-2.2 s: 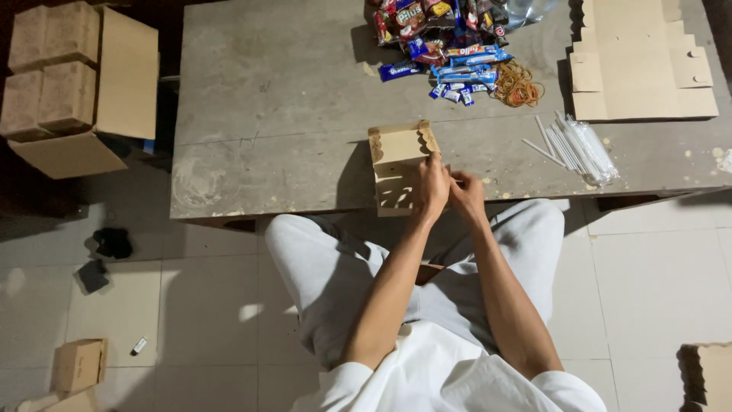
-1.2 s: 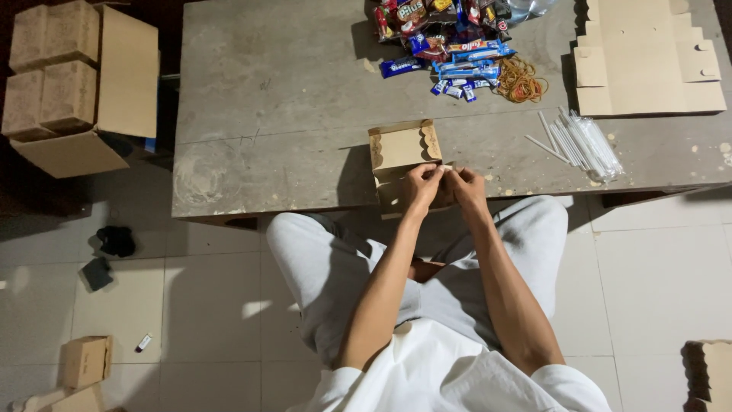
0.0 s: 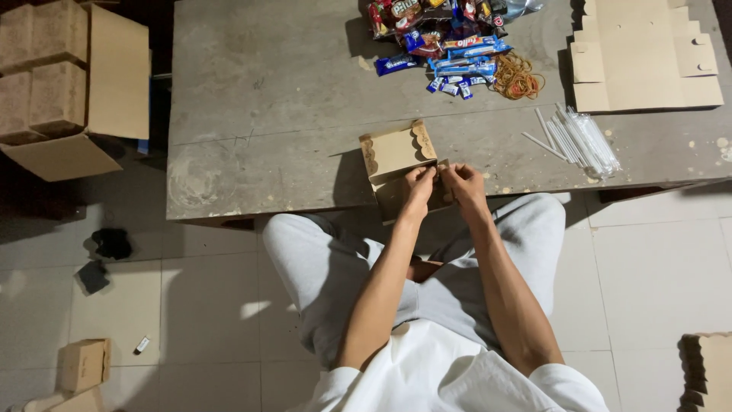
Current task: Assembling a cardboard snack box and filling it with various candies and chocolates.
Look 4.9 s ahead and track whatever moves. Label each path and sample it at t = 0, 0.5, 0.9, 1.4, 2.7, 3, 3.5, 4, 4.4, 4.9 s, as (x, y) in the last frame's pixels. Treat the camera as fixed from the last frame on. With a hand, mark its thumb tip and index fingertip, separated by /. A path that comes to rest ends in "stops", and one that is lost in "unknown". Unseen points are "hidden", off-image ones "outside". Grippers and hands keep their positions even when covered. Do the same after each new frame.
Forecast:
left hand: (434, 168)/(434, 170) (440, 169)/(435, 171) (436, 168)/(433, 169) (425, 169)/(426, 168) (351, 165)/(352, 141) (353, 165)/(355, 129) (355, 167)/(360, 130) (356, 167)/(360, 127) (362, 144)/(361, 123) (361, 131)/(369, 119)
right hand: (441, 166)/(444, 172) (441, 165)/(442, 170) (438, 169)/(442, 167) (438, 170)/(441, 168) (451, 153)/(450, 127) (448, 150)/(446, 127) (450, 153)/(442, 133) (450, 153)/(448, 126) (439, 143)/(441, 111) (445, 126)/(438, 101)

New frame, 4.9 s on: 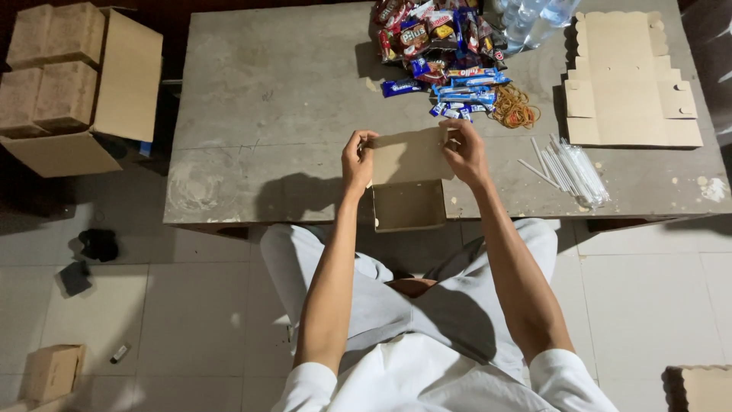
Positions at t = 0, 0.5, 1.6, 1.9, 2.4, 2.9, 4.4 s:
left hand: (368, 147)/(376, 136) (383, 148)/(380, 134) (370, 153)/(372, 143) (369, 154)/(373, 143) (371, 157)/(375, 145) (373, 157)/(371, 142) (378, 153)/(381, 154)
right hand: (448, 147)/(443, 124) (443, 144)/(441, 121) (440, 155)/(442, 145) (439, 156)/(440, 148) (447, 151)/(442, 138) (442, 158)/(434, 143) (391, 154)/(389, 152)

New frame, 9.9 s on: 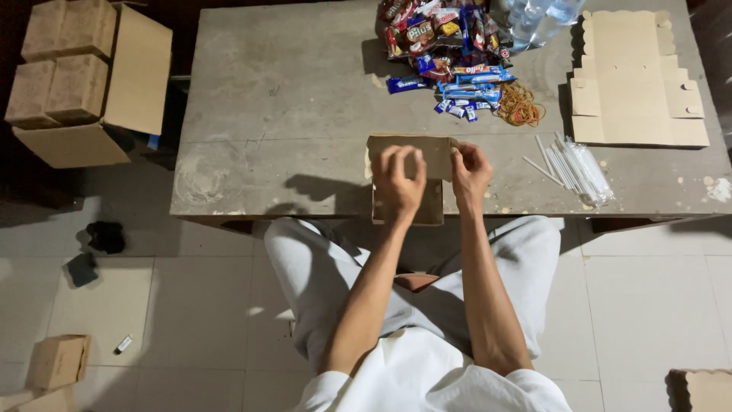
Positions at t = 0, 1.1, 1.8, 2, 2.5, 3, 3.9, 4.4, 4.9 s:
left hand: (417, 153)/(412, 149) (438, 152)/(437, 144) (442, 152)/(437, 151) (438, 152)/(438, 151) (431, 150)/(432, 152) (435, 151)/(435, 147) (430, 155)/(429, 149) (430, 158)/(434, 147) (398, 157)/(404, 151)
right hand: (452, 148)/(454, 146) (446, 149)/(443, 148) (442, 152)/(437, 152) (441, 152)/(443, 150) (443, 150)/(439, 150) (437, 153)/(439, 151) stops

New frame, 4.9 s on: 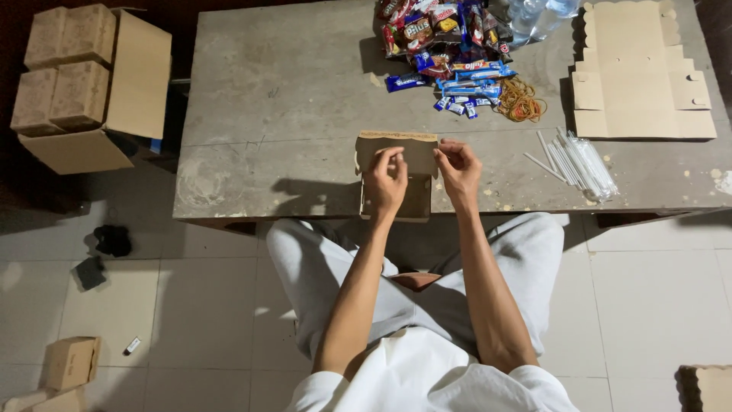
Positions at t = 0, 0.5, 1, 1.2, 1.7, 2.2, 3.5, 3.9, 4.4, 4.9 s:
brown cardboard snack box with scalloped lid: (398, 176) (398, 172) (396, 172) (400, 171) (407, 170) stops
clear sealed plastic water cup: hidden hidden hidden hidden outside outside outside outside (510, 124) (441, 158)
left hand: (397, 156)/(402, 150) (395, 186)/(401, 171) (399, 187)/(401, 171) (404, 185)/(405, 167) (412, 178)/(410, 162) (390, 166)/(394, 160) (358, 175)/(355, 178) (357, 171)/(358, 166) (360, 171)/(359, 174) (381, 172)/(374, 181)
right hand: (435, 149)/(441, 146) (430, 156)/(438, 145) (413, 179)/(413, 151) (415, 177)/(420, 147) (426, 171)/(420, 158) (431, 168)/(429, 152) (511, 18)/outside (517, 26)/outside (514, 145)/(524, 136) (442, 183)/(448, 162)

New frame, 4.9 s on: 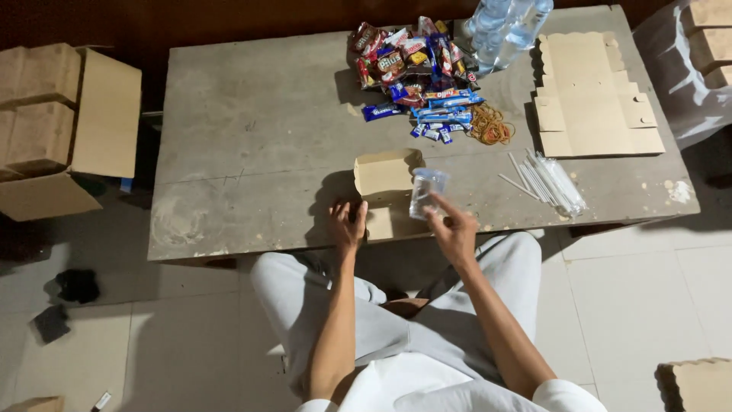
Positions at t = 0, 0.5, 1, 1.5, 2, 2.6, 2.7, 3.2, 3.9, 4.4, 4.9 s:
clear sealed plastic water cup: (427, 193) (415, 210) stops
left hand: (365, 202)/(359, 211) (367, 202)/(358, 212) (366, 202)/(356, 212) (365, 201)/(356, 213) (367, 203)/(357, 217) (369, 205)/(360, 213) (369, 206)/(359, 212) (368, 205)/(358, 210) (366, 204)/(357, 215) (353, 198)/(361, 208) (357, 220)/(347, 197)
right hand: (426, 211)/(431, 191) (410, 220)/(408, 212) (402, 223)/(409, 214) (405, 225)/(408, 218) (408, 225)/(408, 212) (397, 219)/(409, 214) (395, 219)/(406, 213) (389, 213)/(396, 203) (381, 220)/(386, 213) (377, 187)/(372, 178) (410, 88)/(417, 64)

